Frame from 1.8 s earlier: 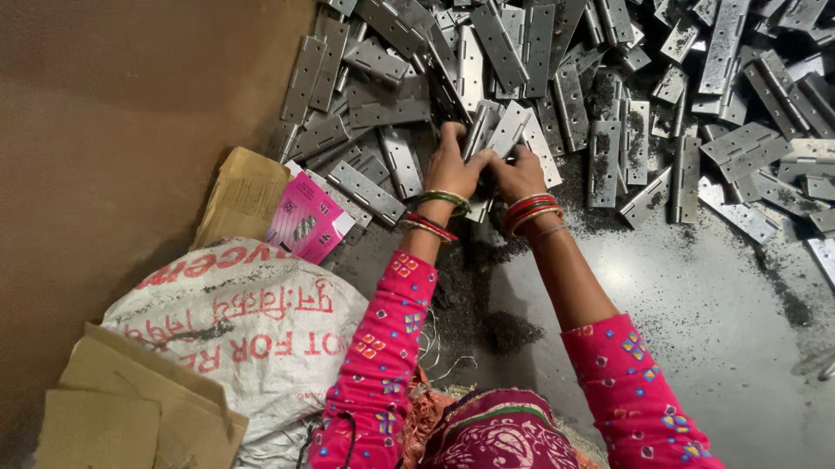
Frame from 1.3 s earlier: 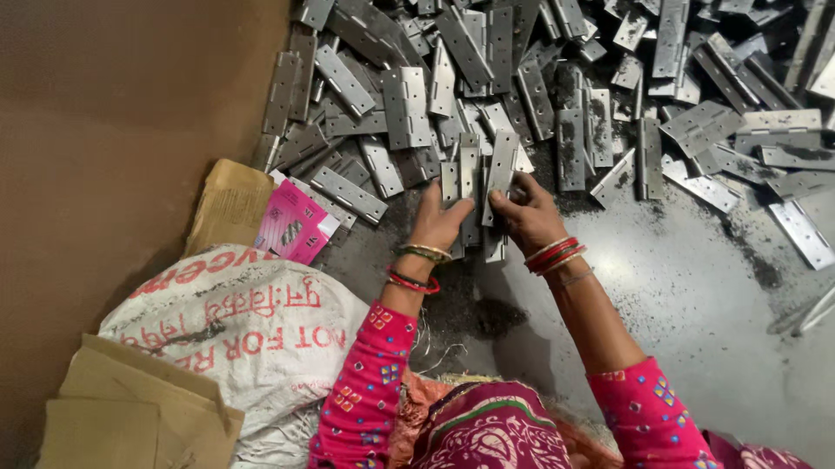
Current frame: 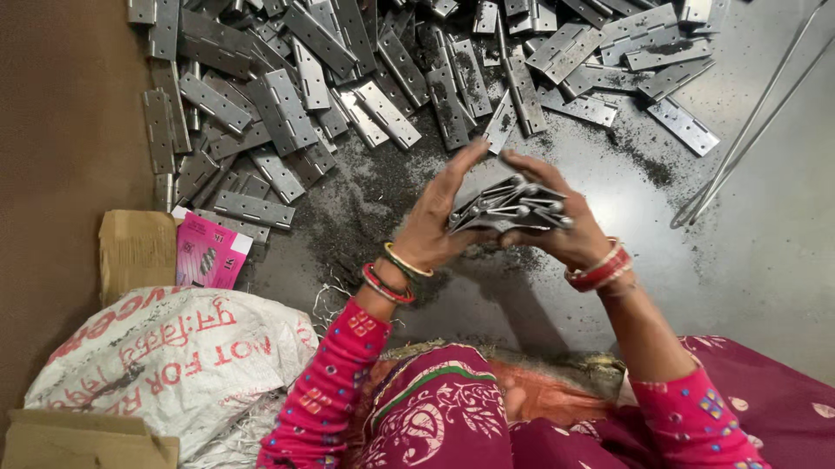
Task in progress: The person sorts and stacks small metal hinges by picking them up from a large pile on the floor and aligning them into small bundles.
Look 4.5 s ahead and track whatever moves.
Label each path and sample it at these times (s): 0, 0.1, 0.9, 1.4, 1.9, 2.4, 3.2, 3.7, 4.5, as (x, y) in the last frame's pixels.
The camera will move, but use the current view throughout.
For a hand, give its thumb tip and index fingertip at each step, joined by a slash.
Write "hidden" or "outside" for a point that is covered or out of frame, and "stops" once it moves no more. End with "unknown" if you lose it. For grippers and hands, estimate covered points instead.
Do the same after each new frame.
bundle of steel hinges: (509, 208) (495, 210) (495, 205) (521, 195) (510, 200) (734, 185) hidden hidden hidden
left hand: (496, 233)/(488, 162) (484, 238)/(484, 181) (481, 226)/(473, 176) (487, 219)/(477, 170) (479, 213)/(471, 197) (590, 275)/(586, 232) (372, 240)/(352, 224) (237, 193)/(219, 177) (256, 189)/(228, 173)
right hand: (501, 240)/(510, 161) (488, 242)/(501, 166) (490, 233)/(495, 169) (517, 225)/(526, 160) (512, 205)/(498, 194) (818, 167)/(781, 168) (517, 196)/(530, 171) (412, 258)/(413, 236) (271, 212)/(265, 201)

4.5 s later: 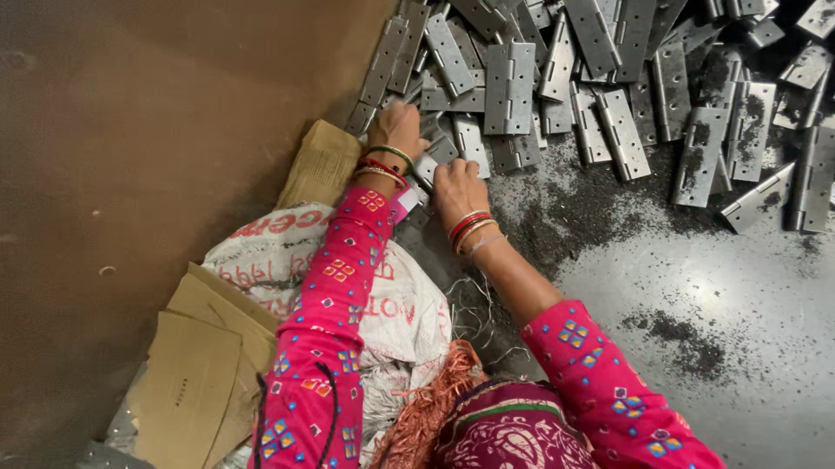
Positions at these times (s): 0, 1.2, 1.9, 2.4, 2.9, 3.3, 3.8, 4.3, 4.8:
bundle of steel hinges: hidden (506, 137) (483, 124) (493, 132) (554, 98) (774, 267) outside hidden hidden
bundle of steel hinges: hidden hidden hidden hidden hidden hidden (592, 253) (592, 253) (554, 226)
left hand: (430, 147)/(413, 122) (451, 73)/(403, 55) (476, 129)/(445, 111) (492, 157)/(476, 121) (532, 138)/(501, 99) (741, 292)/(722, 233) outside (572, 212)/(575, 187) (480, 211)/(490, 206)
right hand: (441, 179)/(440, 166) (497, 141)/(525, 138) (489, 126)/(497, 134) (501, 132)/(509, 129) (550, 131)/(550, 121) (756, 292)/(745, 276) outside (805, 297)/outside (563, 252)/(573, 234)

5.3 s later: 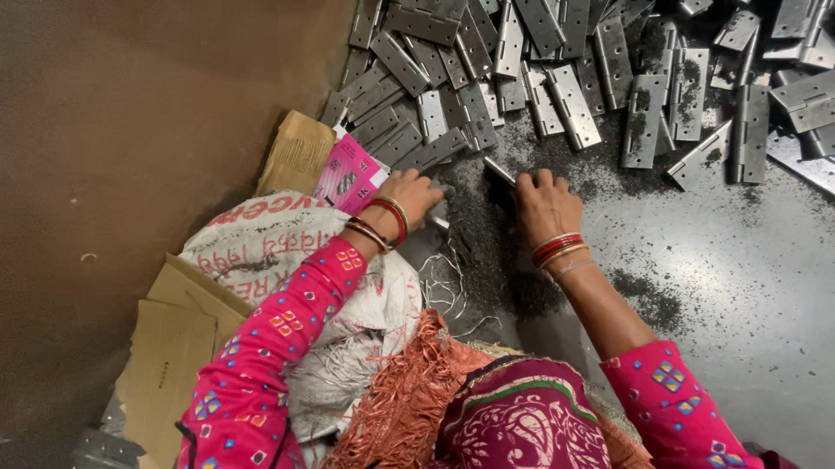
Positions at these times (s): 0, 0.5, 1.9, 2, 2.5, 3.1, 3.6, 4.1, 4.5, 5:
bundle of steel hinges: (506, 176) (545, 220) (548, 255) (547, 256) (563, 253) (591, 277) outside hidden hidden hidden
bundle of steel hinges: hidden hidden (401, 193) (401, 193) (401, 193) (390, 208) (385, 215) (387, 145) (537, 220) (579, 255)
left hand: (423, 213)/(430, 198) (441, 186)/(430, 157) (395, 152)/(379, 129) (395, 149)/(389, 129) (398, 98)/(384, 87) (458, 177)/(466, 159) (372, 226)/(387, 182) (395, 161)/(379, 154) (494, 190)/(488, 185) (353, 186)/(340, 170)
right hand: (519, 193)/(527, 186) (549, 220)/(552, 216) (535, 249)/(532, 250) (535, 248)/(532, 249) (551, 244)/(546, 247) (596, 263)/(569, 256) outside (754, 232)/(802, 211) (543, 227)/(547, 210) (558, 258)/(559, 251)

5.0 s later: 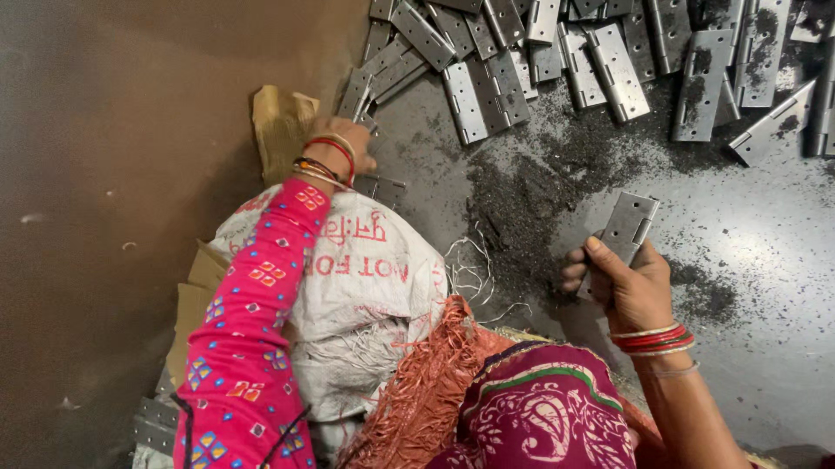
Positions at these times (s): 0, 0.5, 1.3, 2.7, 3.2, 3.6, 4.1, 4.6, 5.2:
bundle of steel hinges: (618, 242) (637, 246) (615, 247) (603, 241) (629, 237) (582, 225) outside hidden hidden
left hand: (377, 167)/(363, 151) (370, 159)/(365, 140) (373, 147)/(340, 102) (407, 116)/(386, 82) (430, 96)/(402, 68) (573, 219)/(560, 183) (576, 284)/(591, 238) (531, 201)/(519, 179) (417, 95)/(381, 59)
right hand: (594, 242)/(596, 234) (613, 246)/(614, 238) (597, 251)/(599, 241) (589, 246)/(589, 236) (610, 238)/(610, 227) (605, 222)/(596, 203) outside outside (710, 262)/(713, 245)

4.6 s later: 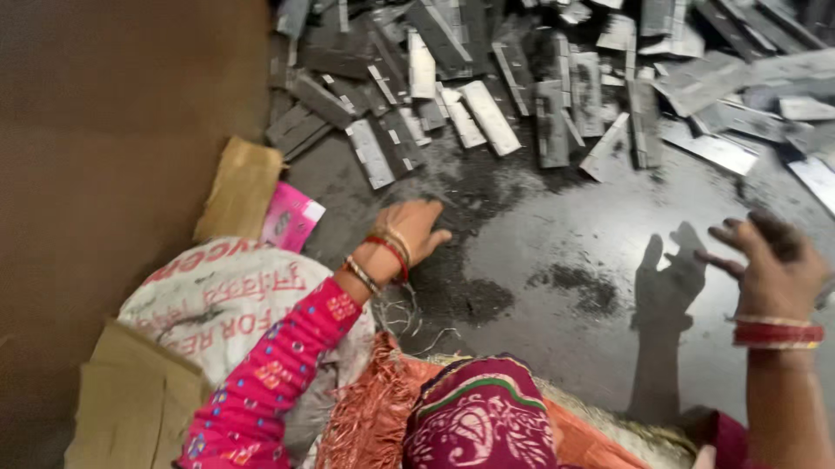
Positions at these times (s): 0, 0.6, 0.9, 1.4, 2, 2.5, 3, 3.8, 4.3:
bundle of steel hinges: (298, 130) (307, 128) (312, 142) (345, 135) (390, 164) (379, 138) (401, 150) (586, 225) outside
left hand: (442, 234)/(429, 216) (328, 152)/(289, 123) (335, 169)/(290, 147) (366, 154)/(335, 145) (414, 173)/(385, 153) (416, 168)/(374, 119) (421, 177)/(405, 135) (571, 201)/(537, 228) (316, 130)/(291, 138)
right hand: (748, 227)/(757, 217) (590, 264)/(591, 250) (563, 266)/(563, 252) (416, 152)/(433, 142) (407, 187)/(402, 177) (425, 170)/(413, 152) (428, 182)/(417, 164) (625, 231)/(588, 203) outside

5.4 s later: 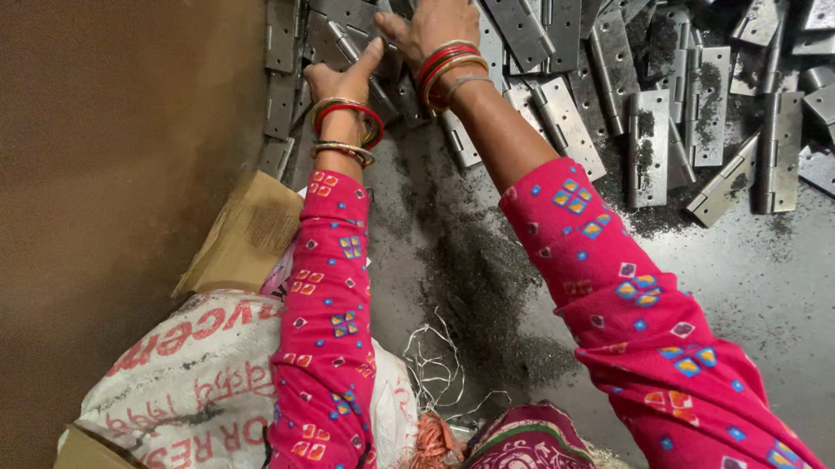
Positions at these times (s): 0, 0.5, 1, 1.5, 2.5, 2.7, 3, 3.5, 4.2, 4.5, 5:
bundle of steel hinges: (365, 65) (400, 102) (444, 137) (439, 131) outside outside hidden hidden hidden hidden hidden
steel hinge: hidden hidden hidden hidden (428, 64) (423, 67) (434, 67) (458, 64) (456, 59) (453, 81) (457, 83)
small bunch of steel hinges: hidden hidden hidden hidden hidden hidden hidden outside outside (467, 35) (495, 38)
left hand: (382, 38)/(333, 53) (423, 115)/(392, 90) (475, 162)/(450, 101) (477, 163)/(443, 106) (451, 100)/(385, 104) (447, 99)/(365, 86) (444, 96)/(406, 101) (473, 88)/(433, 95) (478, 95)/(454, 88) (472, 94)/(454, 80) (476, 101)/(456, 74)
right hand: (366, 12)/outside (408, 95)/(434, 60) (471, 152)/(447, 113) (451, 153)/(438, 107) outside outside outside (510, 10)/outside (474, 31)/outside (468, 73)/(499, 19) (476, 68)/(512, 28)

